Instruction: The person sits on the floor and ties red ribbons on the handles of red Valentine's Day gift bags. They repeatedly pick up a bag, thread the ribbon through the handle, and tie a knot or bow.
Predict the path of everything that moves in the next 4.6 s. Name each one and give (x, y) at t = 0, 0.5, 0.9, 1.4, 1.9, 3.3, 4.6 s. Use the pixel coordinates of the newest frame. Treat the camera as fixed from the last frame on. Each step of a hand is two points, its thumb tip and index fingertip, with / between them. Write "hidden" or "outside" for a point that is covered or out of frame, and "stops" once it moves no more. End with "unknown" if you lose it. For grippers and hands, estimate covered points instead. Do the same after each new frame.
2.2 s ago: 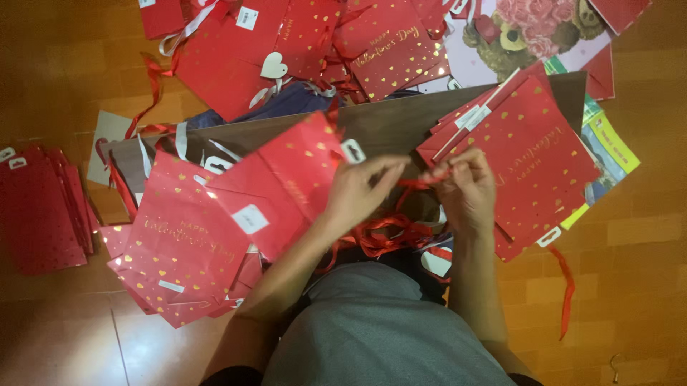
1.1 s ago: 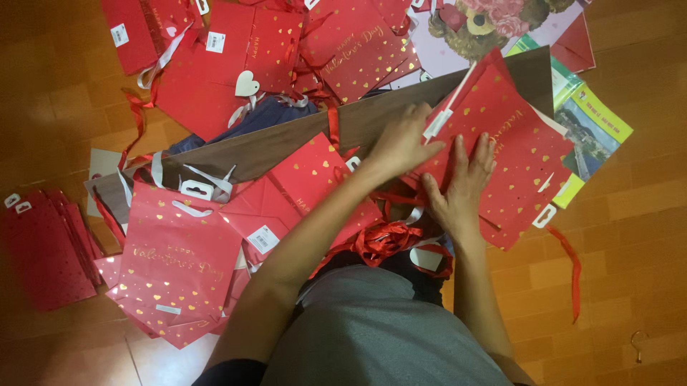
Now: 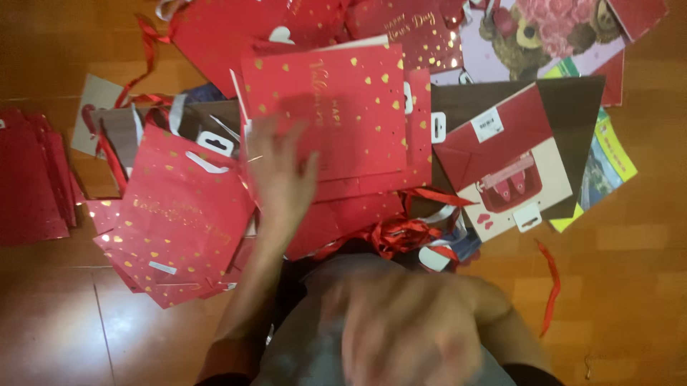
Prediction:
red satin ribbon: hidden hidden (447, 197) (429, 187) (422, 177) (401, 166) (357, 126)
left hand: (314, 158)/(296, 122) (442, 186)/(453, 162) (425, 187)/(439, 169) (408, 166)/(415, 145) (406, 170)/(413, 154) (388, 144)/(372, 117) (339, 123)/(336, 127)

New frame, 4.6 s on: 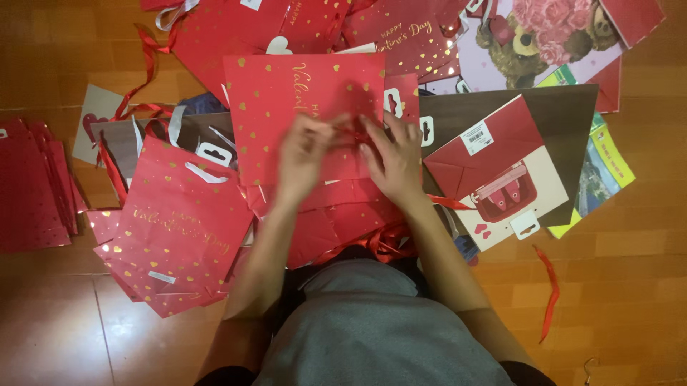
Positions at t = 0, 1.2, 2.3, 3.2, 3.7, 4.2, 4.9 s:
red Valentine's gift bag with gold hearts: (306, 118) (309, 127) (297, 152) (311, 136) (292, 142) (291, 138) (300, 141)
red satin ribbon: (349, 131) (363, 125) (377, 147) (376, 134) (398, 130) (401, 119) (401, 119)
left hand: (331, 128)/(328, 132) (369, 105)/(366, 101) (364, 108)/(351, 108) (325, 130)/(327, 114) (376, 169)/(357, 129) (367, 163)/(358, 128) (371, 157)/(360, 139)
right hand: (364, 146)/(365, 116) (385, 103)/(382, 93) (407, 104)/(404, 100) (386, 142)/(389, 126) (386, 169)/(375, 175) (432, 201)/(433, 191) (437, 223)/(432, 213)

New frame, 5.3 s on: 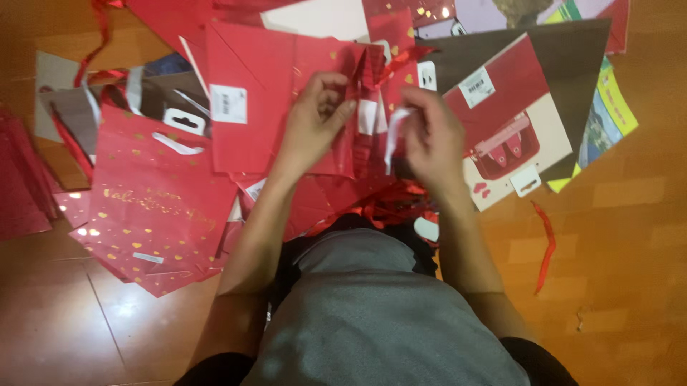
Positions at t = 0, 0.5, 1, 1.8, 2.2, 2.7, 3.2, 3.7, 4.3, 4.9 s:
red Valentine's gift bag with gold hearts: (290, 102) (285, 101) (281, 102) (275, 103) (274, 100) (273, 100) (278, 95) (278, 104) stops
red satin ribbon: hidden hidden (371, 206) (391, 121) (400, 128) (413, 118) (418, 114) (420, 120) (365, 128) (317, 126)
white satin ribbon: (394, 134) (360, 117) (365, 118) stops
left hand: (352, 103)/(344, 82) (348, 102)/(342, 79) (348, 102)/(342, 79) (342, 90)/(335, 63) (345, 91)/(336, 63) (336, 88)/(329, 58) (342, 91)/(334, 64) (333, 130)/(338, 113) (339, 133)/(332, 133) (255, 78)/(259, 84)
right hand: (415, 121)/(410, 98) (352, 132)/(354, 113) (382, 211)/(373, 194) (399, 146)/(387, 143) (369, 180)/(363, 177) (352, 116)/(350, 98) (355, 129)/(353, 118) (357, 139)/(353, 130) (358, 137)/(364, 101) (352, 137)/(350, 123)

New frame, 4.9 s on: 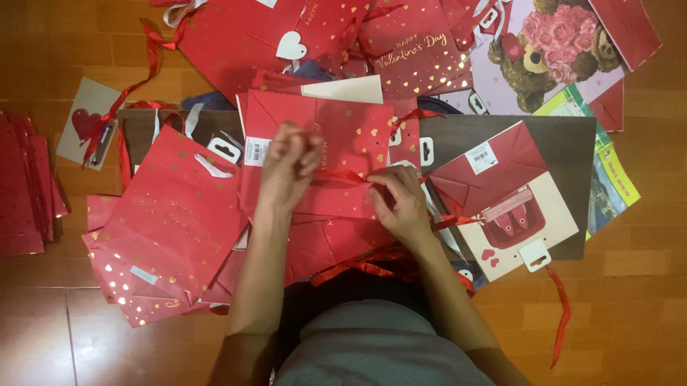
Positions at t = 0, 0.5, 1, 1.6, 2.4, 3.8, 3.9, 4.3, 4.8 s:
red Valentine's gift bag with gold hearts: (317, 155) (315, 151) (311, 152) (310, 150) (306, 159) (218, 186) stops
cream 'Packed with Love' gift bag: (346, 90) (346, 90) (346, 90) (346, 90) (346, 90) (313, 133) (309, 131) (320, 132) (319, 127)
red satin ribbon: (341, 177) (362, 169) (365, 162) (364, 162) (408, 131) (282, 171) stops
white satin ribbon: (396, 177) (396, 177) (396, 177) (396, 177) (396, 177) (396, 177) (396, 177) (396, 177) (368, 211)
left hand: (296, 135)/(298, 139) (362, 146)/(364, 135) (370, 148)/(364, 144) (366, 142)/(363, 136) (375, 163)/(358, 135) (372, 169)/(362, 142) (379, 172)/(360, 128) (372, 174)/(355, 132) (358, 160)/(349, 131)
right hand: (373, 189)/(372, 178) (375, 169)/(389, 138) (389, 157)/(383, 137) (386, 145)/(385, 140) (449, 139)/(449, 121) (421, 191)/(419, 181) (443, 186)/(443, 176) (432, 182)/(443, 179) (375, 220)/(378, 209)

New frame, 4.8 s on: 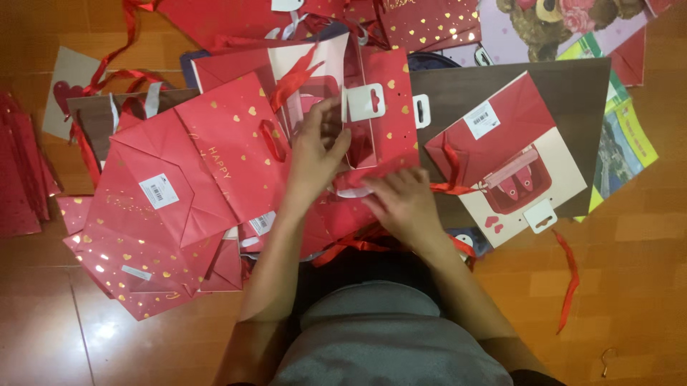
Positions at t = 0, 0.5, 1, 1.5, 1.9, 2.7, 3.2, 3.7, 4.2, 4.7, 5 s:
cream 'Packed with Love' gift bag: (301, 96) (295, 103) (298, 106) (298, 105) (299, 105) (296, 109) (296, 111) stops
white satin ribbon: (354, 193) (416, 151) (368, 122) (356, 136) (356, 132) (357, 134) (314, 136) (352, 121) (369, 141) (357, 134) (334, 139)
left hand: (348, 132)/(337, 99) (347, 139)/(338, 105) (341, 141)/(340, 134) (339, 140)/(340, 134) (340, 140)/(341, 134) (337, 135)/(335, 130) (283, 104)/(285, 104) (334, 99)/(332, 97) (347, 109)/(346, 101) (346, 112)/(352, 96) (328, 105)/(332, 73)
right hand: (370, 197)/(373, 185) (472, 149)/(479, 137) (372, 127)/(375, 113) (365, 130)/(362, 128) (363, 129)/(362, 126) (354, 139)/(357, 99) (366, 127)/(384, 84) (368, 119)/(376, 92) (362, 121)/(366, 110) (358, 127)/(373, 101) (364, 121)/(387, 84)

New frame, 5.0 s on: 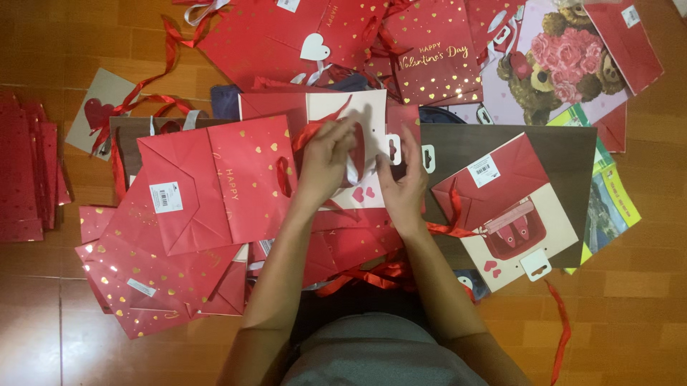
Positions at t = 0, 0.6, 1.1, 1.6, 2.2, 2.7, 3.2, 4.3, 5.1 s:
cream 'Packed with Love' gift bag: (324, 146) (321, 147) (324, 152) (324, 151) (331, 150) (361, 158) (348, 145) (356, 137) (351, 140)
white satin ribbon: (352, 169) (357, 166) (361, 171) (409, 124) (386, 116) (413, 167) hidden (434, 161) (434, 161)
red satin ribbon: hidden hidden hidden (370, 279) (370, 279) (370, 279) (370, 279) (481, 220) (462, 195)
left hand: (351, 139)/(357, 113) (359, 136)/(357, 133) (365, 137)/(361, 134) (374, 143)/(364, 128) (376, 182)/(369, 136) (342, 160)/(337, 140) (251, 167)/(246, 153) (411, 192)/(398, 139) (386, 179)/(379, 180)
right hand: (380, 156)/(404, 126) (373, 162)/(379, 137) (379, 142)/(377, 126) (435, 128)/(432, 125) (407, 164)/(416, 128) (436, 167)/(442, 137) (440, 194)/(423, 184) (475, 225)/(479, 209) (492, 169)/(499, 166)

